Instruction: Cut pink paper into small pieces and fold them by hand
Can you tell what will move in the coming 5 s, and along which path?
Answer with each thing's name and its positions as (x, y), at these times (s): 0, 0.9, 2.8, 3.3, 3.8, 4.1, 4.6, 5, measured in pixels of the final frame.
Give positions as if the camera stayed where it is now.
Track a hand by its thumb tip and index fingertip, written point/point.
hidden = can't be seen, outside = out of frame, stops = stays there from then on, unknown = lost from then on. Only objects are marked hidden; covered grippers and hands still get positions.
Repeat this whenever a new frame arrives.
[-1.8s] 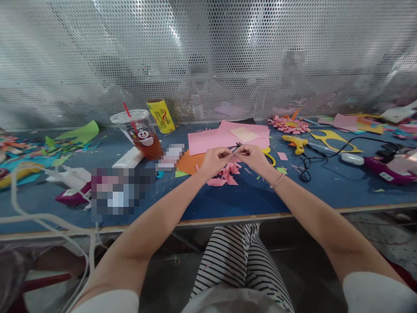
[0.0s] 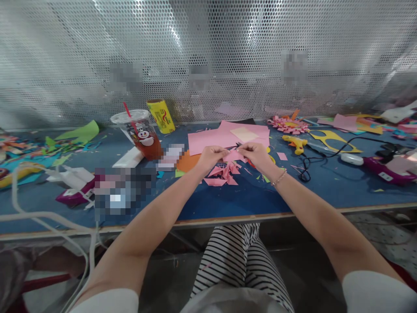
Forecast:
left hand: (230, 153)/(229, 155) (232, 154)/(229, 158) (232, 153)/(220, 157) (229, 150)/(226, 153) (228, 156)/(230, 150) (225, 154)/(226, 145) stops
right hand: (237, 151)/(237, 151) (236, 152)/(236, 154) (239, 147)/(235, 145) (240, 148)/(237, 144) (245, 151)/(237, 149) (247, 148)/(237, 146) (246, 150)/(235, 148) (244, 150)/(237, 142)

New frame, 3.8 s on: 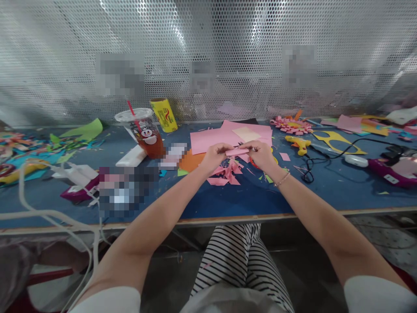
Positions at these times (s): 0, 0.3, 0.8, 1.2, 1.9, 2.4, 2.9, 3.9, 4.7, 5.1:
left hand: (231, 156)/(233, 149) (228, 154)/(229, 144) (235, 154)/(229, 142) (234, 156)/(231, 143) (231, 148)/(227, 148) (228, 146)/(228, 146) (233, 151)/(233, 147) (236, 154)/(235, 148) (236, 155)/(237, 151) (237, 157)/(236, 153)
right hand: (248, 151)/(240, 148) (250, 148)/(240, 146) (249, 149)/(238, 148) (247, 149)/(241, 141) (240, 155)/(238, 146) (245, 154)/(236, 148) (244, 154)/(237, 149) (239, 156)/(240, 151) (240, 159)/(242, 156) (242, 159)/(244, 156)

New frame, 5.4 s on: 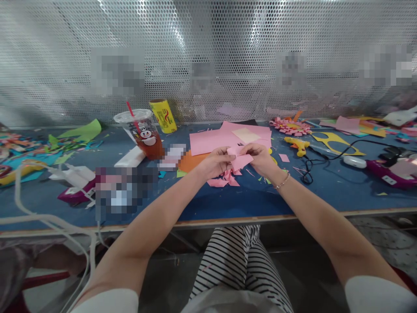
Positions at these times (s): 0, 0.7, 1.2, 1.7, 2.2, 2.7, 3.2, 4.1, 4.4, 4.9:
right hand: (241, 159)/(242, 154) (240, 162)/(240, 154) (242, 163)/(244, 157) (243, 161)/(241, 151) (242, 161)/(243, 152) (239, 161)/(239, 155) (239, 160)/(238, 157) (238, 160)/(241, 156) (240, 162)/(242, 156) (241, 163)/(239, 146)

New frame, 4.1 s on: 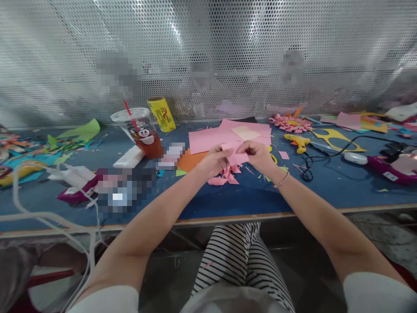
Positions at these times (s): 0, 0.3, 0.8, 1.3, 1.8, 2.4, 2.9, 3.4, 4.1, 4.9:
left hand: (234, 151)/(233, 150) (235, 153)/(235, 151) (237, 157)/(239, 152) (237, 159)/(238, 155) (238, 158)/(240, 152) (235, 155)/(235, 151) (236, 154)/(235, 150) (235, 152)/(236, 147) (237, 155)/(239, 147) (237, 155)/(236, 151)
right hand: (237, 158)/(240, 154) (239, 160)/(241, 154) (240, 161)/(238, 143) (243, 160)/(241, 144) (242, 159)/(241, 142) (241, 157)/(241, 152) (239, 156)/(240, 154) (239, 155)/(238, 152) (240, 157)/(241, 145) (241, 157)/(242, 153)

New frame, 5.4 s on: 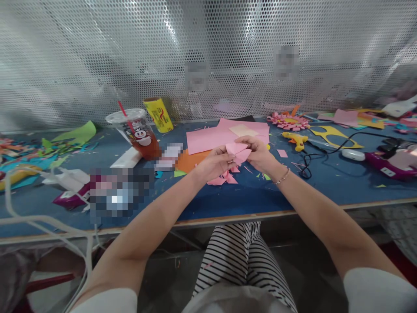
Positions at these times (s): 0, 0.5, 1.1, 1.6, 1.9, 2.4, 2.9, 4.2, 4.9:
left hand: (235, 157)/(238, 150) (237, 156)/(239, 150) (236, 155)/(237, 152) (235, 152)/(233, 142) (234, 150)/(230, 145) (234, 151)/(234, 149) stops
right hand: (238, 157)/(237, 142) (238, 157)/(236, 142) (241, 156)/(239, 143) (245, 144)/(243, 135) (242, 147)/(241, 139) (239, 149)/(236, 143) (238, 149)/(235, 144) stops

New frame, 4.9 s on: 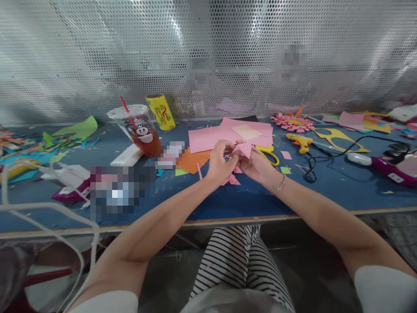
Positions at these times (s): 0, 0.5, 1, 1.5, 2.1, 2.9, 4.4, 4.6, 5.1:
small pink paper piece: (244, 150) (244, 149) (243, 151) (241, 148) (236, 141) (238, 144) (241, 151) stops
left hand: (236, 152)/(235, 150) (238, 153)/(238, 151) (240, 149)/(238, 149) (239, 150)/(238, 149) (230, 145)/(230, 144) (233, 147)/(231, 144) (239, 152)/(237, 151) stops
right hand: (240, 149)/(240, 143) (240, 150)/(244, 144) (244, 152)/(239, 144) (244, 148)/(247, 143) (241, 149)/(243, 146) (244, 145)/(241, 147) (247, 149)/(244, 148) (248, 149)/(245, 150) (250, 149)/(242, 147)

